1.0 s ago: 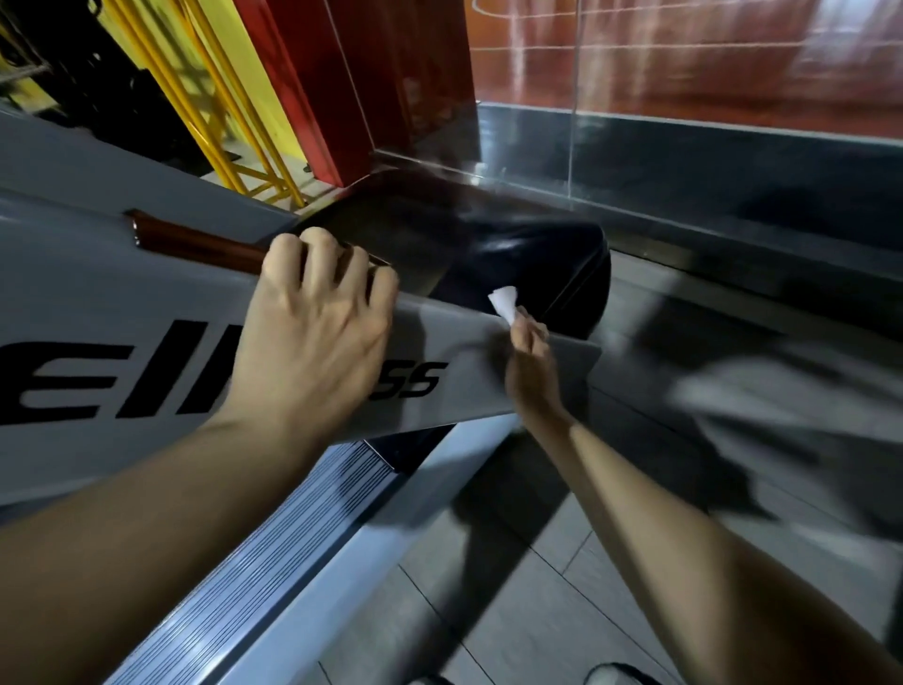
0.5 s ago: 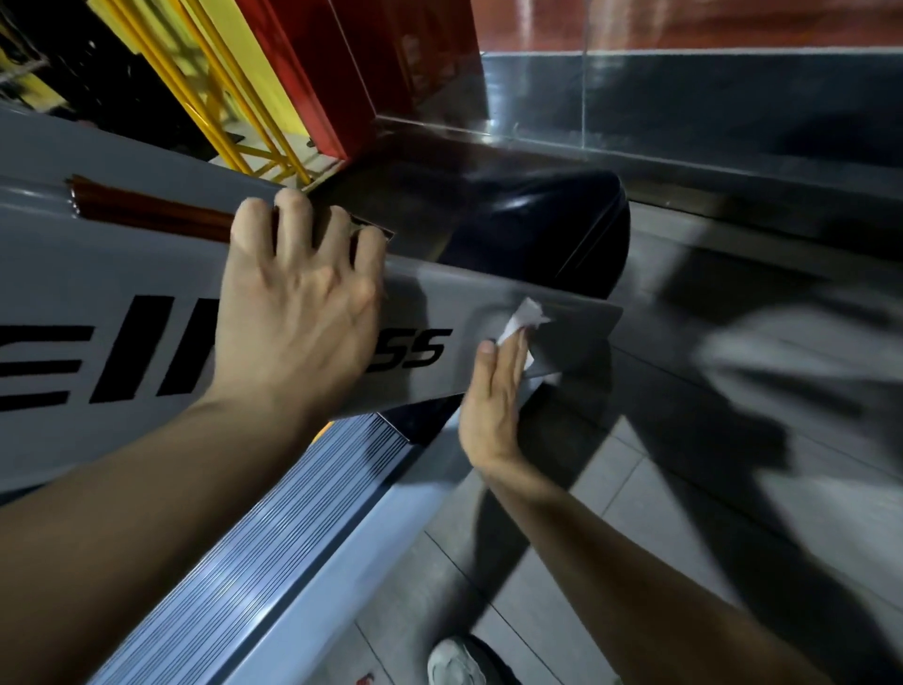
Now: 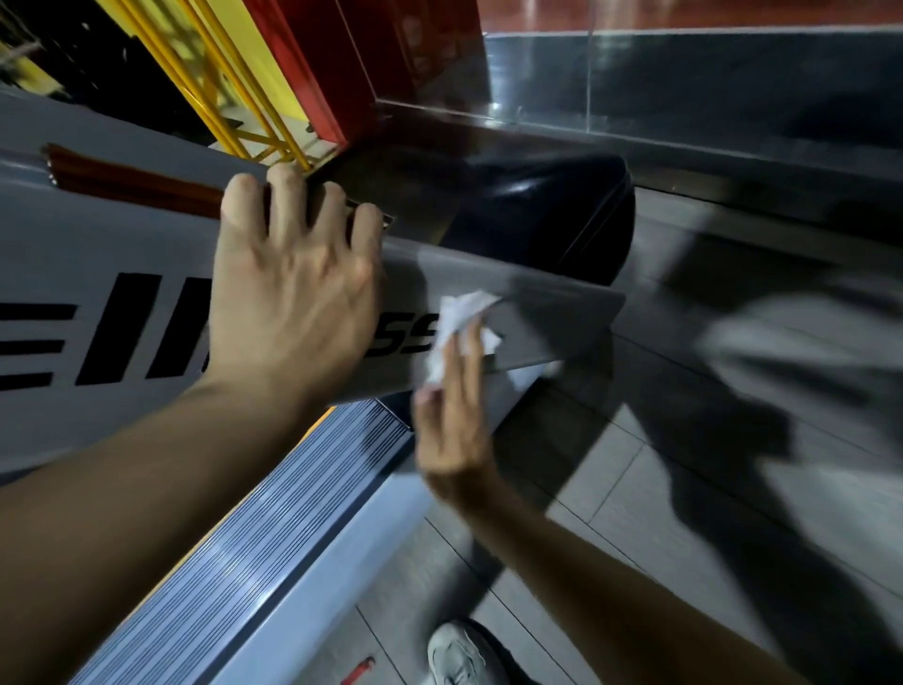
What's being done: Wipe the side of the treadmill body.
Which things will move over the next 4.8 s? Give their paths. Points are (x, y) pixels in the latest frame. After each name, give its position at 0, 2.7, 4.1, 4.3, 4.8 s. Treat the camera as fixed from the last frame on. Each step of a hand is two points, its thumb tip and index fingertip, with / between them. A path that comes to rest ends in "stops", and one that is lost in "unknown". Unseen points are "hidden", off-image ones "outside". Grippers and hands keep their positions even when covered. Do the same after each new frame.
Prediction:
white cleaning wipe: (464, 322) (614, 298) hidden (551, 361) (596, 294)
left hand: (345, 232)/(323, 246) (561, 303)/(556, 284) (513, 331)/(541, 278) (512, 331)/(539, 279) (494, 343)/(522, 278)
right hand: (427, 378)/(455, 329) (587, 323)/(605, 301) (593, 327)/(573, 324) (557, 336)/(543, 343) (568, 312)/(570, 301)

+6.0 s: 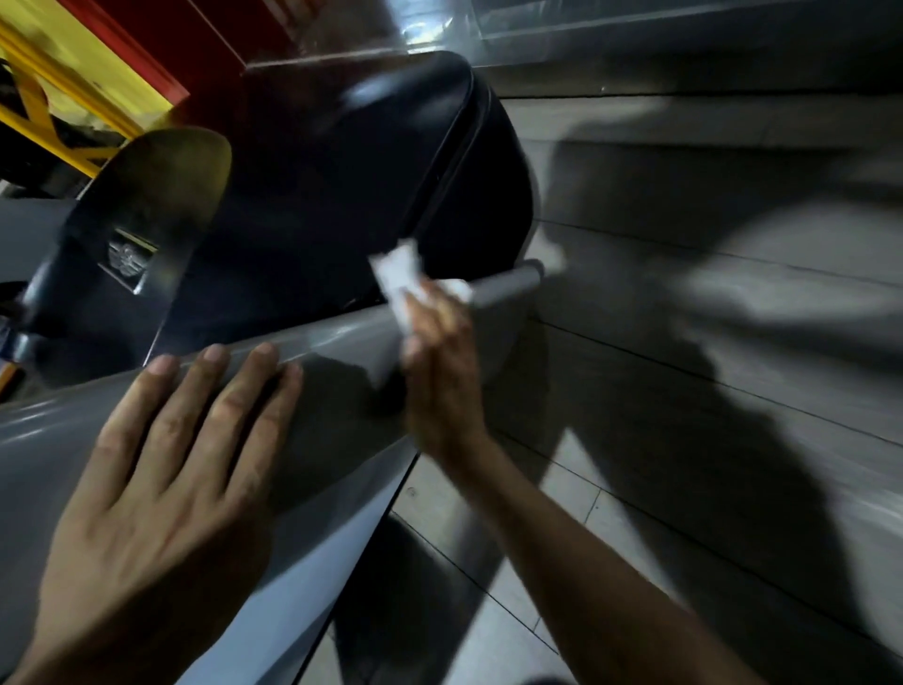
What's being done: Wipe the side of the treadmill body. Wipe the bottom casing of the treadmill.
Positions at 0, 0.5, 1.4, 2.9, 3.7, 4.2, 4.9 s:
white cleaning wipe: (409, 282) (527, 257) (155, 344) hidden hidden hidden outside
left hand: (245, 458)/(268, 354) (239, 460)/(267, 352) (47, 508)/(177, 448) unknown
right hand: (418, 332)/(414, 290) (528, 270)/(519, 262) (224, 414)/(157, 352) unknown

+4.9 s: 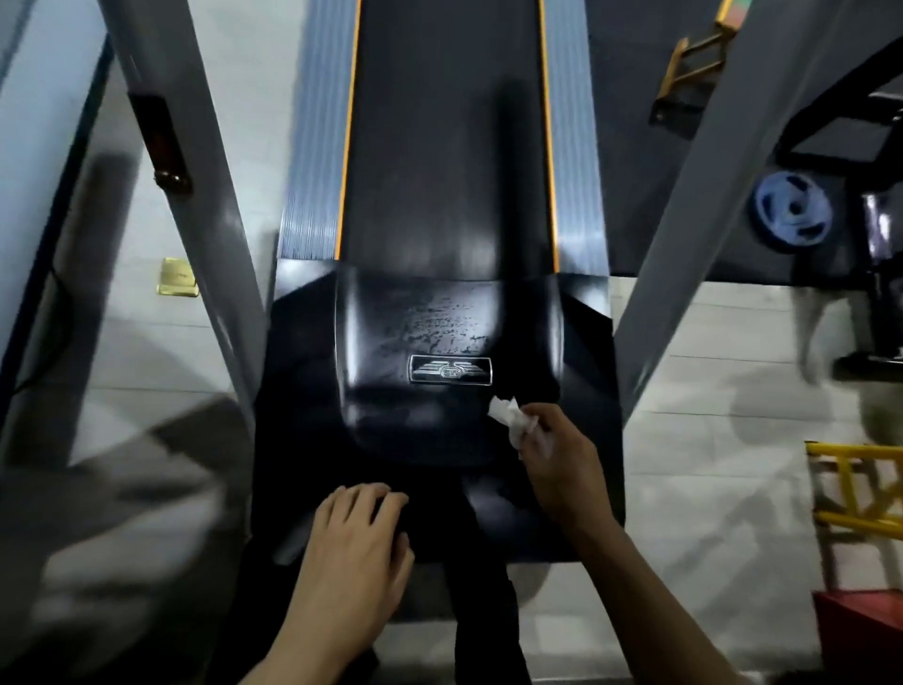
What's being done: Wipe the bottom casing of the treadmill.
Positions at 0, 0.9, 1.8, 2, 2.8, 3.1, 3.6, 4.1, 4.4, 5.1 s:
white cleaning wipe: (515, 421) (475, 296) (454, 295) (474, 290) (404, 279) (535, 288) (416, 293) (476, 309) (379, 335) (354, 355)
left hand: (403, 546)/(405, 513) (404, 370)/(403, 338) (404, 371)/(403, 339) (404, 371)/(403, 339) (404, 372)/(402, 342) (405, 369)/(404, 338) (405, 370)/(400, 341) (406, 369)/(404, 337) (353, 368)/(339, 339) (339, 360)/(326, 340)
right hand: (520, 429)/(523, 416) (486, 305)/(481, 291) (457, 303)/(453, 290) (471, 301)/(471, 295) (398, 299)/(400, 280) (510, 302)/(534, 293) (410, 316)/(410, 301) (471, 324)/(471, 317) (382, 354)/(377, 335) (363, 379)/(349, 359)

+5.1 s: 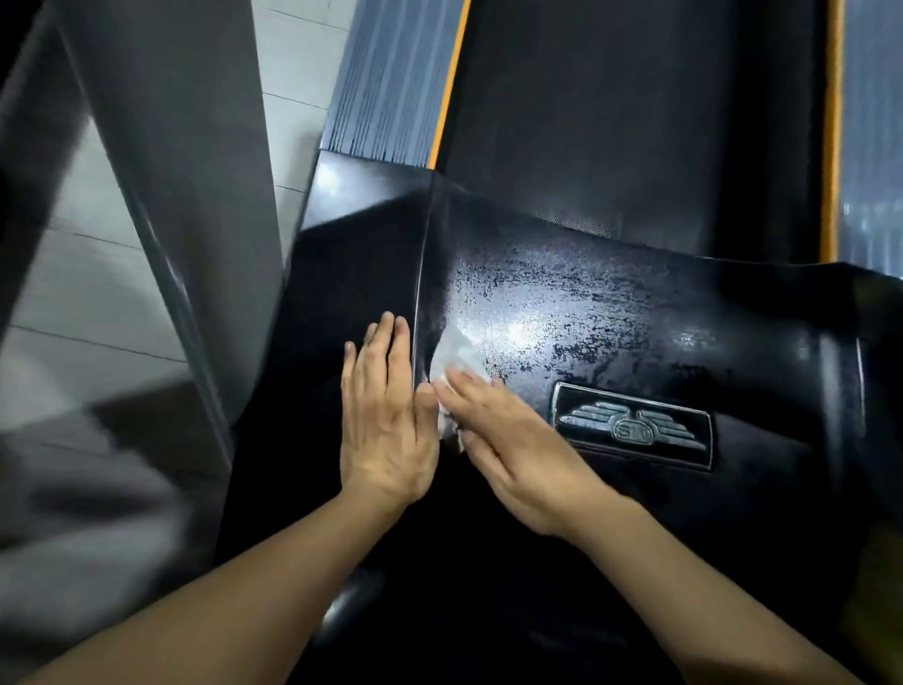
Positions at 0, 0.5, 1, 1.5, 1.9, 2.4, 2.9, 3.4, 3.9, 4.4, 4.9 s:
white cleaning wipe: (454, 367) (471, 415) (802, 599) (616, 498) (563, 460) (805, 491) (633, 391) (574, 352) (815, 487) (799, 261) (787, 450)
left hand: (423, 374)/(397, 323) (425, 376)/(395, 319) (472, 498)/(457, 426) (465, 499)/(456, 425) (464, 500)/(454, 426) (466, 500)/(456, 427) (466, 501)/(456, 428) (560, 489)/(556, 418) (661, 423)/(663, 367) (654, 414)/(664, 357) (657, 415)/(664, 360)
right hand: (468, 425)/(441, 374) (460, 491)/(458, 431) (741, 626)/(794, 589) (600, 557)/(622, 497) (534, 520)/(565, 459) (770, 511)/(793, 476) (627, 441)/(628, 391) (581, 404)/(572, 360) (779, 525)/(815, 475) (775, 278)/(801, 250) (768, 480)/(775, 446)

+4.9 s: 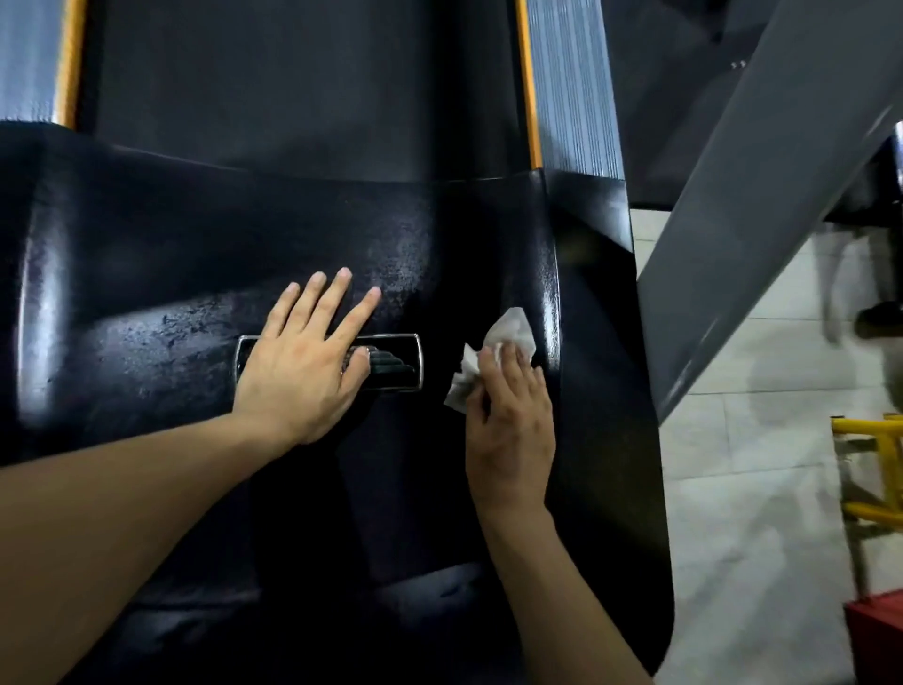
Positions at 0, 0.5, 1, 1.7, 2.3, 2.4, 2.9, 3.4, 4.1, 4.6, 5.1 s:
white cleaning wipe: (494, 353) (391, 438) (46, 334) outside outside outside outside outside outside outside outside
left hand: (360, 349)/(366, 291) (258, 420)/(274, 357) outside outside outside outside outside outside outside outside outside
right hand: (481, 387)/(486, 353) (394, 472)/(377, 432) (75, 346)/(47, 308) outside outside (8, 236)/outside outside outside outside outside outside

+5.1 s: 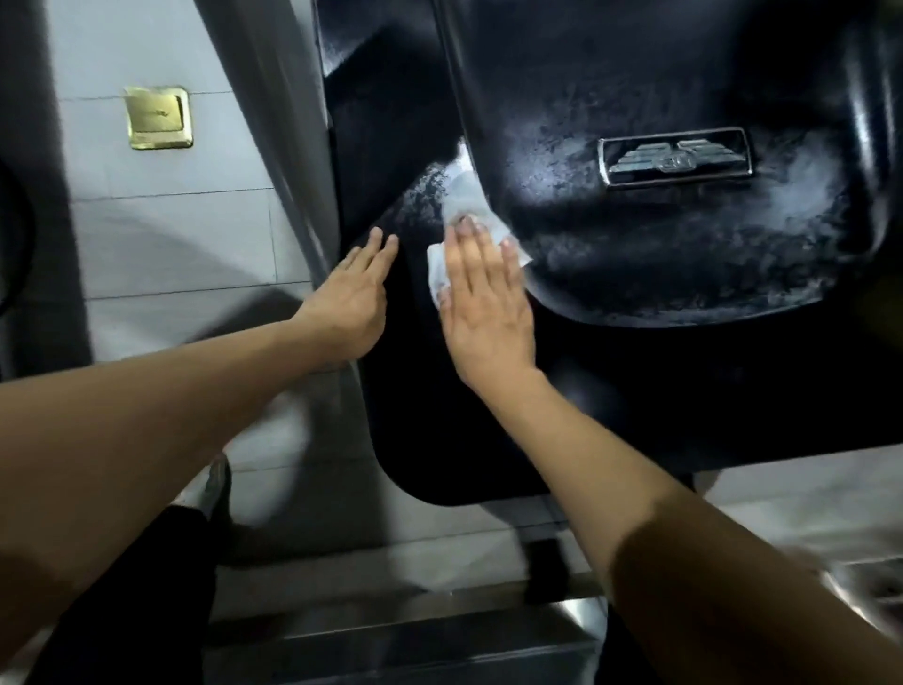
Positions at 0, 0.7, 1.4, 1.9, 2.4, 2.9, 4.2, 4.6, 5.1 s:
white cleaning wipe: (468, 226) (422, 413) (531, 417) (614, 365) (653, 343) (706, 334) outside outside outside
left hand: (372, 285)/(385, 232) (424, 304)/(473, 251) (508, 365)/(552, 294) (505, 364)/(550, 294) (535, 393)/(596, 336) (623, 377)/(670, 314) (791, 294)/(817, 240) (804, 215)/(819, 159) (799, 180)/(805, 122)
right hand: (453, 286)/(464, 227) (432, 453)/(422, 406) (487, 442)/(526, 410) (575, 392)/(612, 357) (613, 379)/(643, 338) (647, 368)/(688, 332) outside outside outside

